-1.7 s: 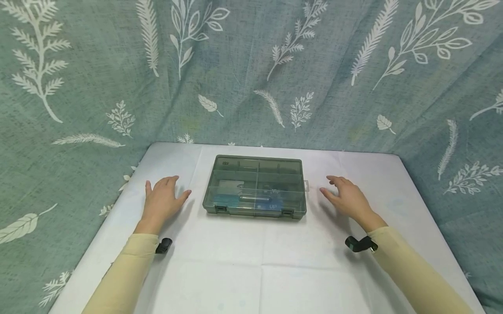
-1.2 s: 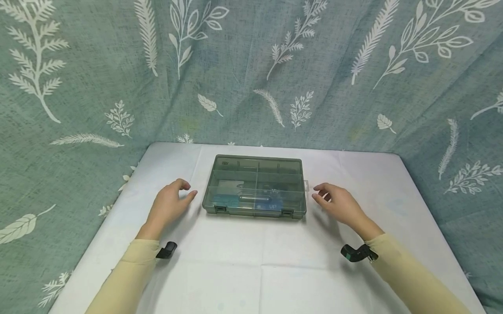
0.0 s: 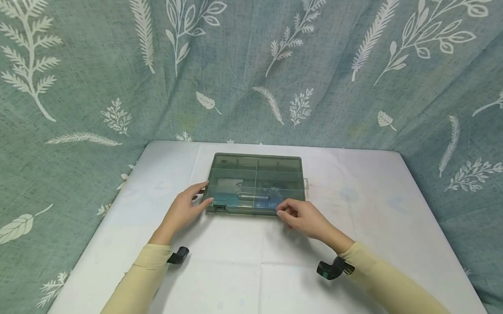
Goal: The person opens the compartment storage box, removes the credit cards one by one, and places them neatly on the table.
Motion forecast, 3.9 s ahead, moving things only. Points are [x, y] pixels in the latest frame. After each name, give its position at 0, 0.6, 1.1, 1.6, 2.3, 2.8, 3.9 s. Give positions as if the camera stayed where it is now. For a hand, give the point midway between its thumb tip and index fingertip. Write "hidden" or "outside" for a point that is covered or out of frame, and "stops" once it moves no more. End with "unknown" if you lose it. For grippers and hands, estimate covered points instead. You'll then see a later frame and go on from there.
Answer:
right hand: [267, 213] [243, 227] [229, 227] [216, 222] [208, 215] [205, 210] [205, 210]

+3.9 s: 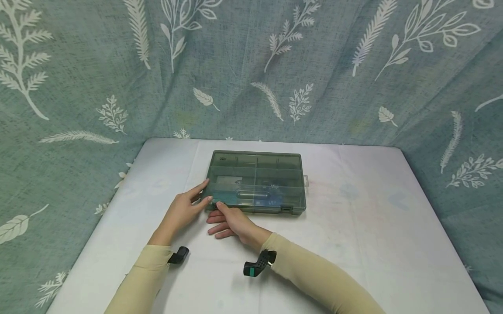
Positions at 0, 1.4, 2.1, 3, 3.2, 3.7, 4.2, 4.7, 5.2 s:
right hand: [204, 209] [204, 214] [218, 214] [241, 214] [246, 214] [257, 213] [265, 212] stops

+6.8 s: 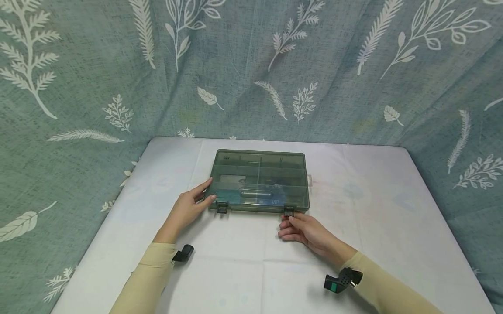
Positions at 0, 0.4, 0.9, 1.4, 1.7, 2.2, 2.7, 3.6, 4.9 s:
translucent green compartment storage box: [259, 181] [259, 182] [259, 181] [259, 181] [259, 182] [259, 182] [259, 183] [257, 186] [255, 199]
right hand: [275, 219] [287, 218] [302, 207] [292, 198] [292, 198] [292, 199] [293, 200] [294, 200] [302, 191]

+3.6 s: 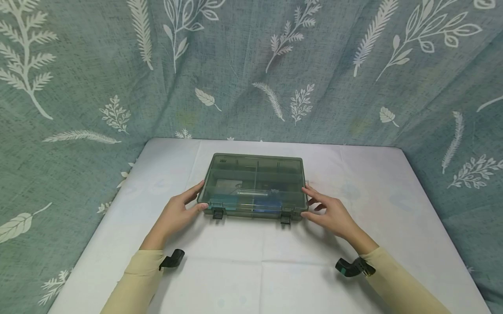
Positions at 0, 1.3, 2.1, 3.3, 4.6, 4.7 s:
translucent green compartment storage box: [255, 187] [253, 200] [251, 207] stops
left hand: [197, 192] [187, 185] [182, 169] [185, 136] [191, 130] [191, 129]
right hand: [292, 201] [300, 191] [302, 178] [303, 142] [299, 133] [299, 133]

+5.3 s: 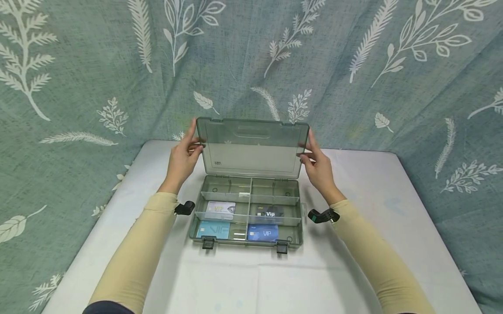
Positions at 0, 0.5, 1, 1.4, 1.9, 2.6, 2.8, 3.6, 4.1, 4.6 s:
left hand: [190, 134] [193, 143] [195, 148] [194, 155] [196, 164] [196, 170] [196, 170] [196, 173] [194, 177] [192, 181]
right hand: [296, 143] [293, 149] [291, 154] [288, 161] [285, 167] [284, 174] [284, 175] [284, 175] [285, 177] [288, 181]

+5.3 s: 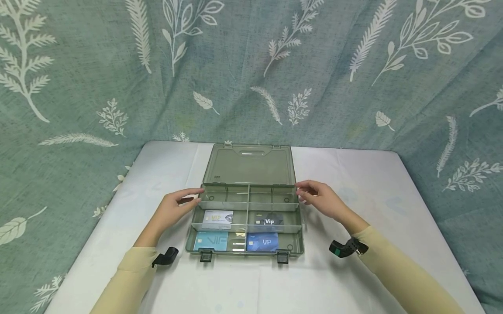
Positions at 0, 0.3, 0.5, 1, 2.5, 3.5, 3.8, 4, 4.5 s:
black VIP card: [269, 220] [269, 220] [269, 220] [269, 220] [264, 219] [260, 214] stops
left hand: [193, 195] [193, 203] [193, 205] [192, 209] stops
right hand: [287, 189] [284, 194] [283, 198] [278, 207] [267, 211] [264, 202] [258, 201] [255, 203] [249, 208]

